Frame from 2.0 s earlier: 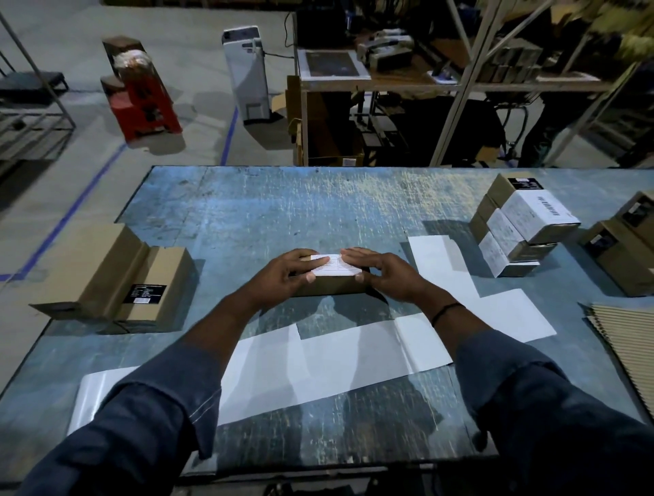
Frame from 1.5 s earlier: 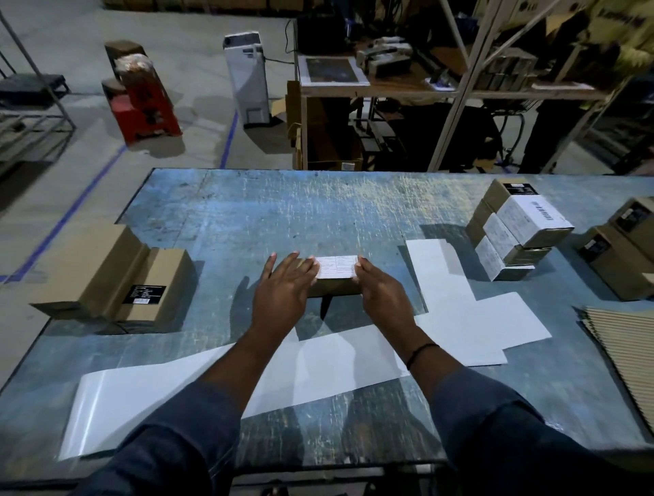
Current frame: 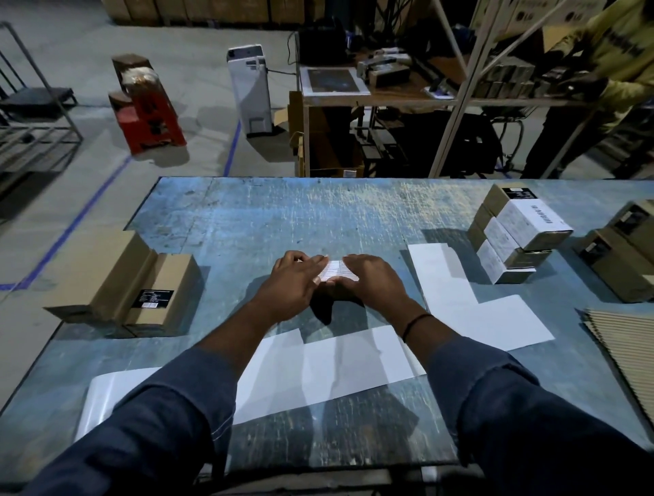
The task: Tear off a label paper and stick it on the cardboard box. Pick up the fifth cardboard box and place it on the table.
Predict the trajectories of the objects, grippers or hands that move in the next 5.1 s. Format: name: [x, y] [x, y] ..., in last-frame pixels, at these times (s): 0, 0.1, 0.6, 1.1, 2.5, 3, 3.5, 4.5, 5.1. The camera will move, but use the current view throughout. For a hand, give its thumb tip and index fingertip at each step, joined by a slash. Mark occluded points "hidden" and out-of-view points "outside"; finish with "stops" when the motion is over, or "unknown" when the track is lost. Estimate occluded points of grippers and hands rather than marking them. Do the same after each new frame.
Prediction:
small cardboard box with white shipping label: [333, 278] [333, 278] [334, 280] [335, 278] [335, 304] [419, 238] [470, 243] [472, 253] [472, 253]
left hand: [315, 279]/[327, 259] [316, 279]/[327, 259] [315, 279]/[326, 260] [328, 280]/[328, 261] [325, 330]/[327, 286] [356, 298]/[350, 257] [368, 318]/[366, 290] [275, 295]/[270, 278] [103, 302]/[50, 282]
right hand: [333, 281]/[347, 262] [338, 284]/[348, 262] [344, 283]/[349, 261] [356, 284]/[351, 262] [341, 324]/[341, 276] [418, 264]/[436, 237] [459, 270]/[480, 257] [303, 283]/[309, 268] [159, 285]/[158, 269]

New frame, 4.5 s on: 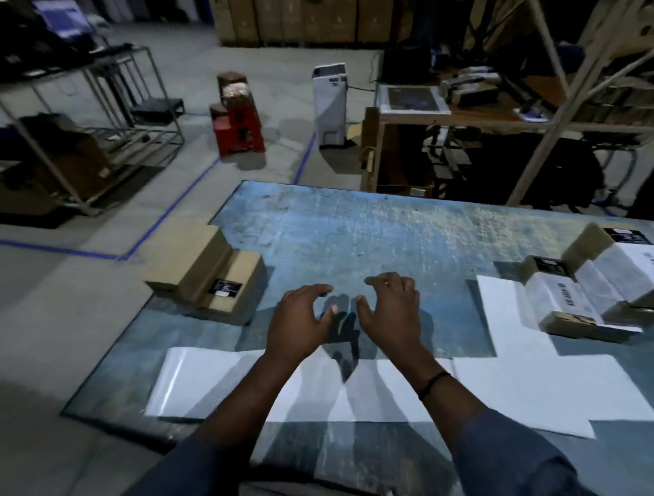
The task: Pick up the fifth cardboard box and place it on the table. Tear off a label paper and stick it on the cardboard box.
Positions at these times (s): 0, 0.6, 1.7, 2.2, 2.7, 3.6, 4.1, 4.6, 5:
small cardboard box with black sticker: [189, 261] [188, 259] [363, 306] [393, 307] stops
long white label backing strip: [347, 391] [347, 391] [347, 391] [347, 391] [347, 391] [398, 388] [388, 397] [379, 418] [382, 419]
white barcode shipping label: hidden hidden hidden hidden hidden [458, 384] [438, 386] [430, 404] [433, 412]
left hand: [333, 305]/[330, 287] [189, 284]/[154, 261] [320, 271]/[333, 288] [363, 285]/[362, 294] [373, 292]/[366, 284] [407, 390]/[408, 367] [406, 378]/[416, 375] [408, 386]/[407, 375] [404, 405]/[406, 388]
right hand: [361, 298]/[369, 284] [233, 277]/[234, 263] [386, 299]/[400, 286] [421, 302]/[439, 298] [445, 307]/[450, 300] [500, 393]/[495, 363] [424, 380]/[432, 375] [419, 399]/[424, 390] [424, 412]/[430, 377]

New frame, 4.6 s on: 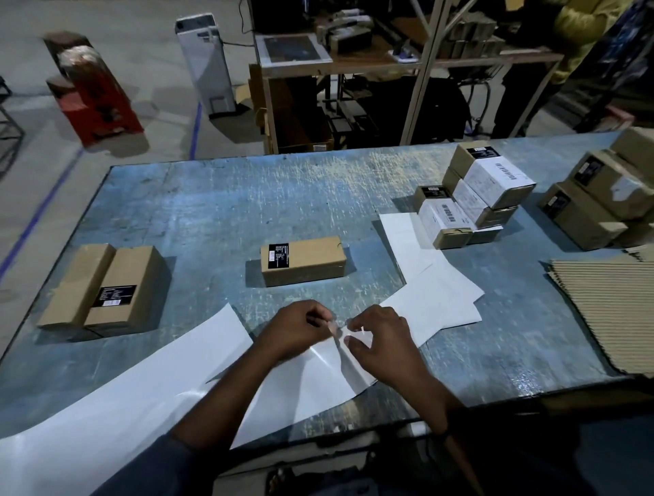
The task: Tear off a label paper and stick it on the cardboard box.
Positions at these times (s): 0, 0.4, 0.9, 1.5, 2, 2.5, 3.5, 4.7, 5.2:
long white label backing strip: [319, 368] [322, 368] [322, 352] [319, 351] [312, 326] [299, 326] [315, 336] [280, 367] [301, 341]
white barcode shipping label: [357, 340] [360, 346] [363, 325] [363, 322] [374, 281] [366, 287] [351, 298] [321, 322] [333, 290]
left hand: [334, 331]/[331, 322] [334, 349]/[334, 333] [340, 325]/[340, 320] [340, 326]/[338, 319] [295, 322]/[295, 312] [251, 343]/[258, 331] [312, 314]/[308, 306] [311, 317]/[326, 288] [306, 299]/[297, 274]
right hand: [347, 339]/[349, 330] [352, 349]/[353, 316] [344, 319]/[356, 321] [351, 316]/[352, 322] [373, 300]/[378, 310] [395, 289]/[400, 298] [431, 274]/[437, 279] [323, 300]/[317, 278] [355, 282]/[357, 289]

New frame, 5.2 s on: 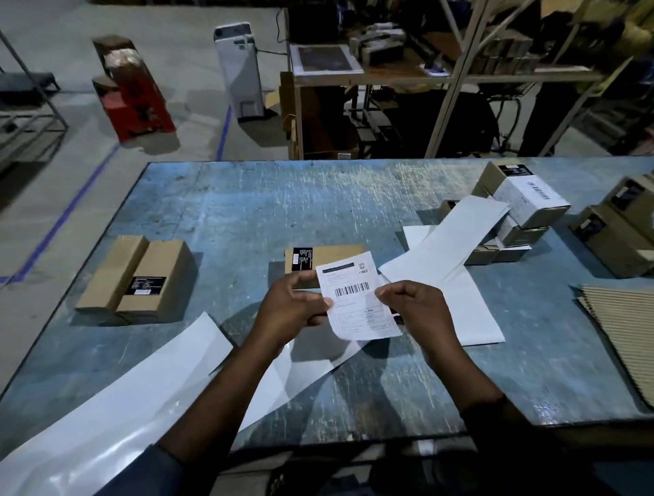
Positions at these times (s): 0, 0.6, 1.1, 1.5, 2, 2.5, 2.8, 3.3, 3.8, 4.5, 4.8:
white barcode shipping label: [356, 298] [338, 268] [341, 255] [341, 257] [340, 260] [340, 261] [339, 262] [339, 262] [342, 269] stops
left hand: [329, 304]/[321, 279] [311, 263]/[311, 252] [304, 258]/[306, 251] [308, 258]/[307, 253] [310, 256]/[307, 253] [315, 254]/[308, 253] [317, 257]/[307, 256] [318, 258]/[315, 249] [317, 260]/[335, 240] [316, 257]/[313, 248] [314, 258]/[322, 252]
right hand: [378, 291]/[380, 298] [360, 261]/[364, 266] [360, 250]/[365, 252] [359, 250]/[364, 251] [355, 253]/[360, 253] [354, 253]/[360, 253] [353, 254]/[362, 261] [352, 253]/[368, 256] [351, 254]/[339, 241] [351, 256]/[351, 251] [352, 260]/[349, 256]

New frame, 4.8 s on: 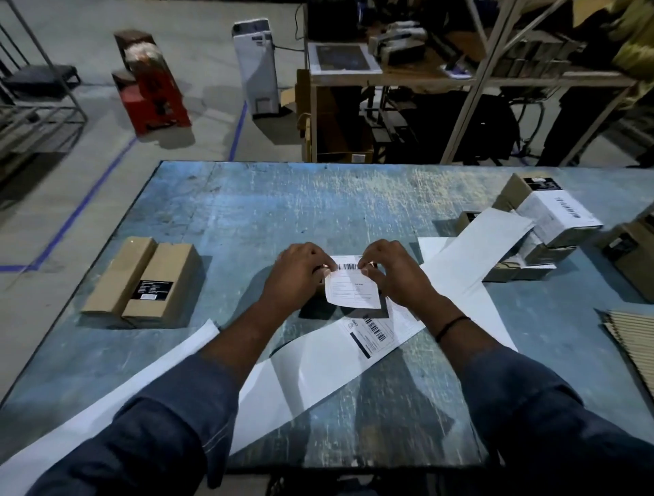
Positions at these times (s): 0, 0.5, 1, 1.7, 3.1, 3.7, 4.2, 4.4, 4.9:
white barcode shipping label: [352, 281] [349, 283] [349, 277] [345, 270] stops
left hand: [324, 269]/[333, 263] [336, 286]/[332, 273] [330, 290]/[331, 273] [332, 272]/[331, 257] [326, 278]/[322, 254] [326, 277]/[323, 272] stops
right hand: [363, 273]/[361, 269] [356, 285]/[364, 274] [360, 289]/[363, 271] [354, 264]/[351, 262] [372, 280]/[371, 256] [373, 287]/[375, 278] [370, 278]/[373, 274] [367, 281]/[373, 270] [371, 285]/[375, 270]

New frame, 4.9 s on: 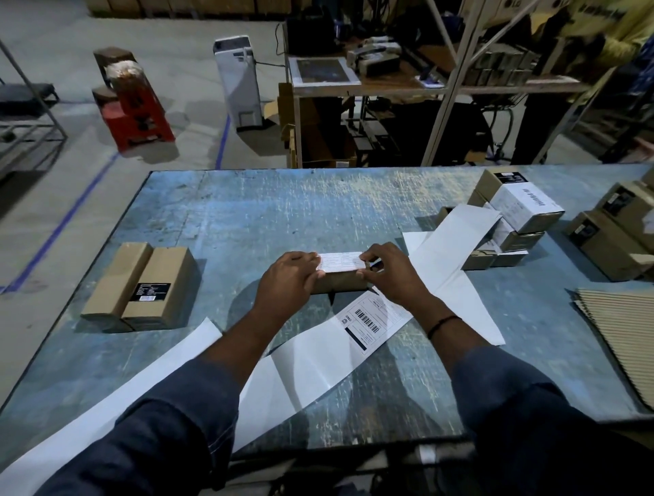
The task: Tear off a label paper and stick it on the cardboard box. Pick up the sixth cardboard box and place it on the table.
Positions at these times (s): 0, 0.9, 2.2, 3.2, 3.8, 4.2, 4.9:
small cardboard box with black sticker: [338, 272] [348, 275] [463, 219] [472, 221] stops
long white label backing strip: [320, 351] [386, 349] [364, 317] [335, 329] [340, 321] [339, 333] [276, 340]
white barcode shipping label: [340, 262] [351, 272] [461, 220] [474, 224] stops
left hand: [317, 273]/[316, 263] [394, 344]/[352, 310] [344, 331]/[354, 303] [254, 342]/[254, 349] [266, 301]/[283, 262] [305, 340]/[300, 313] [245, 320]/[251, 310]
right hand: [361, 276]/[364, 262] [349, 279]/[371, 262] [468, 238]/[488, 226] [372, 322]/[373, 306] [402, 322]/[407, 309] [384, 325]/[384, 310] [184, 288]/[171, 247]

